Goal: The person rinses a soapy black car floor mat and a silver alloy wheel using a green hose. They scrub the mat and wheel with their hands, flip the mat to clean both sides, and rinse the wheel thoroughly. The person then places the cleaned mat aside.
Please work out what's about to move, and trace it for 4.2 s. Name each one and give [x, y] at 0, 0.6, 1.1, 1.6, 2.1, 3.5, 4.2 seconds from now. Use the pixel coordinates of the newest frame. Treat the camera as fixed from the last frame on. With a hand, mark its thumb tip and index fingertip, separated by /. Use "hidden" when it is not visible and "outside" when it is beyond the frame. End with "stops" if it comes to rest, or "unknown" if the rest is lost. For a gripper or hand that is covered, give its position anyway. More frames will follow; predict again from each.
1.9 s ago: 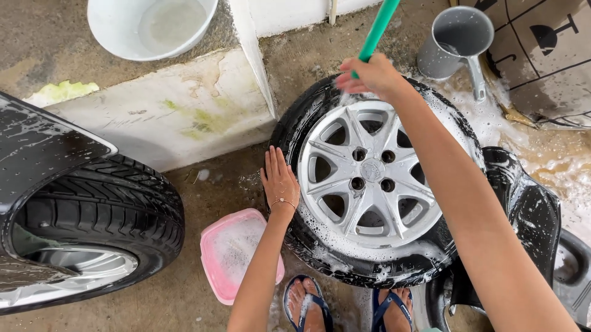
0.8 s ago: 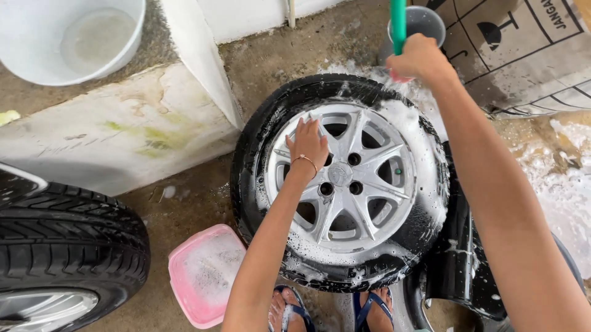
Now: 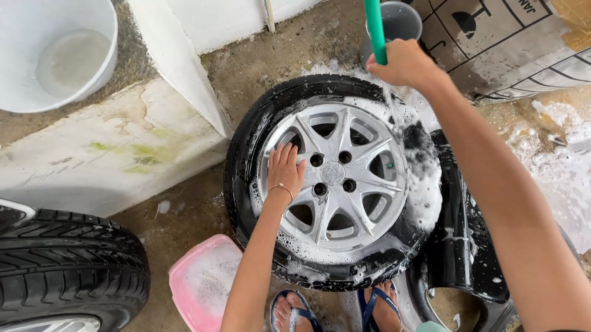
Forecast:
green hose: [375, 30] [373, 25] [344, 26] [356, 22] [340, 27] [395, 47] [404, 67]
right hand: [372, 66]/[388, 77] [370, 55]/[378, 66] [331, 65]/[332, 70] [349, 51]/[354, 62] [329, 67]/[332, 72] [387, 91]/[394, 108] [391, 116]/[402, 139]

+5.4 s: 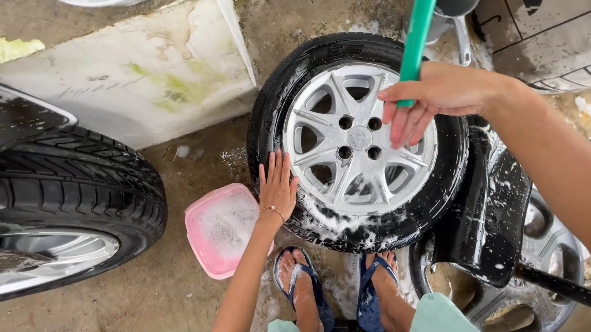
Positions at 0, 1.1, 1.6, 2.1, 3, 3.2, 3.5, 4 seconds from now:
green hose: [416, 41] [386, 42] [399, 44] [395, 43] [468, 32] [477, 31] [449, 46] [454, 21]
left hand: [296, 177]/[287, 153] [296, 175]/[287, 152] [296, 176]/[287, 153] [296, 176]/[287, 153] [371, 225]/[381, 197] [375, 224]/[387, 195] [373, 216]/[385, 196] [370, 215]/[374, 204]
right hand: [378, 97]/[380, 124] [345, 97]/[335, 121] [357, 99]/[356, 129] [354, 99]/[345, 128] [440, 77]/[439, 107] [450, 80]/[450, 110] [413, 104]/[409, 133] [419, 98]/[412, 125]

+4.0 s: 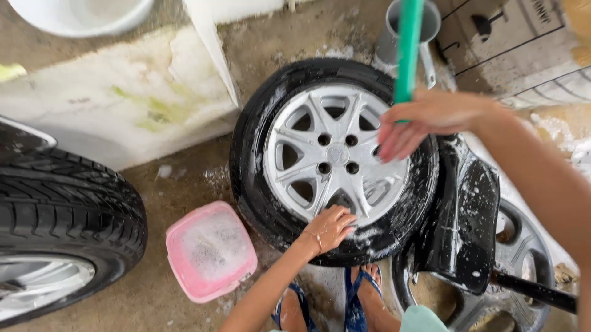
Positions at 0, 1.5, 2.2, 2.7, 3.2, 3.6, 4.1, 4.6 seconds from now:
green hose: [407, 51] [402, 46] [341, 110] [314, 165] [344, 138] outside outside outside
left hand: [350, 228]/[354, 217] [325, 207]/[333, 188] [358, 94]/[325, 86] [326, 172]/[312, 159] [387, 39]/[369, 38] outside outside outside
right hand: [383, 117]/[380, 141] [373, 110]/[366, 133] [334, 158]/[336, 172] [362, 155]/[352, 161] outside unknown

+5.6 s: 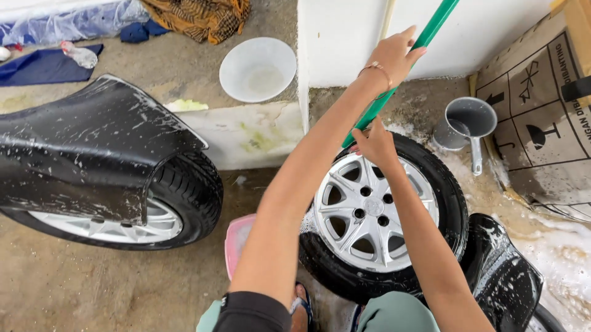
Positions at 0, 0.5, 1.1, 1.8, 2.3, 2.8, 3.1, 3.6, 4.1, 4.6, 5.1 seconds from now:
green hose: [411, 57] [389, 88] [386, 92] [386, 112] [389, 119] [394, 130] [402, 133] [417, 132] [438, 115] [429, 74] [414, 65]
left hand: [421, 48]/[416, 25] [330, 110]/[319, 101] [316, 160]/[309, 156] [307, 168]/[301, 166] [314, 169]/[309, 168] [314, 172]/[309, 171] [313, 173]/[307, 172] [311, 175]/[306, 174] [312, 178]/[307, 178] [318, 182]/[312, 181] [297, 187]/[289, 177]
right hand: [351, 129]/[361, 118] [345, 144]/[361, 134] [336, 151]/[357, 135] [345, 168]/[367, 148] [354, 172]/[375, 151] [356, 185]/[384, 164] [368, 190]/[396, 169] [395, 185]/[417, 165] [427, 174]/[448, 152] [415, 125]/[432, 105] [380, 115]/[397, 95]

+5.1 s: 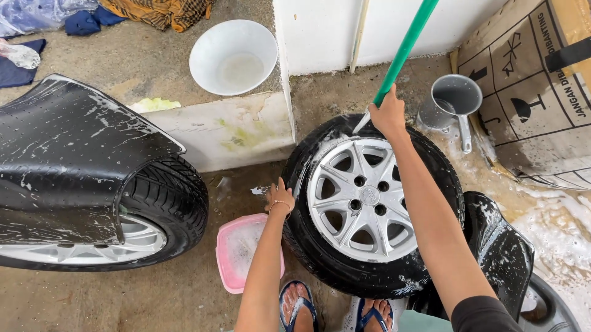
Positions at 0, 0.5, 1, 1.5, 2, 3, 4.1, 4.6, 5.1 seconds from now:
green hose: [405, 50] [397, 53] [395, 50] [394, 50] [385, 57] [385, 61] [415, 60] [381, 61] [417, 63]
right hand: [372, 105]/[389, 83] [355, 111]/[369, 94] [351, 111]/[362, 98] [346, 112]/[358, 103] [335, 124]/[345, 121] [340, 120]/[353, 114] [398, 114]/[410, 100] [344, 112]/[355, 113] [404, 118]/[416, 101]

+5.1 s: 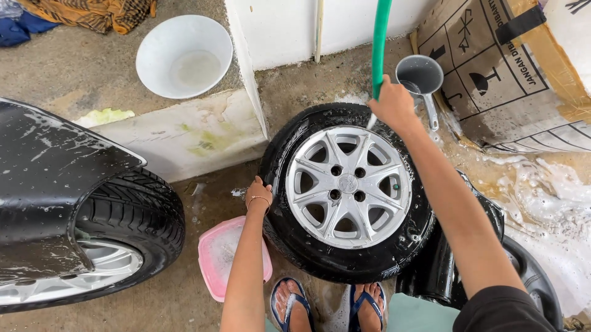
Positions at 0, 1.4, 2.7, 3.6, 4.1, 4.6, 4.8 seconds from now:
green hose: [379, 48] [341, 66] [355, 57] [377, 2] stops
left hand: [268, 187]/[256, 178] [270, 186]/[257, 178] [270, 186]/[257, 178] [325, 138]/[314, 131] [324, 135]/[321, 128] [337, 153]/[335, 156] [376, 171]/[380, 169]
right hand: [372, 104]/[382, 86] [308, 124]/[314, 116] [329, 104]/[339, 94] outside outside [415, 70]/[413, 70] [434, 200]/[431, 198]

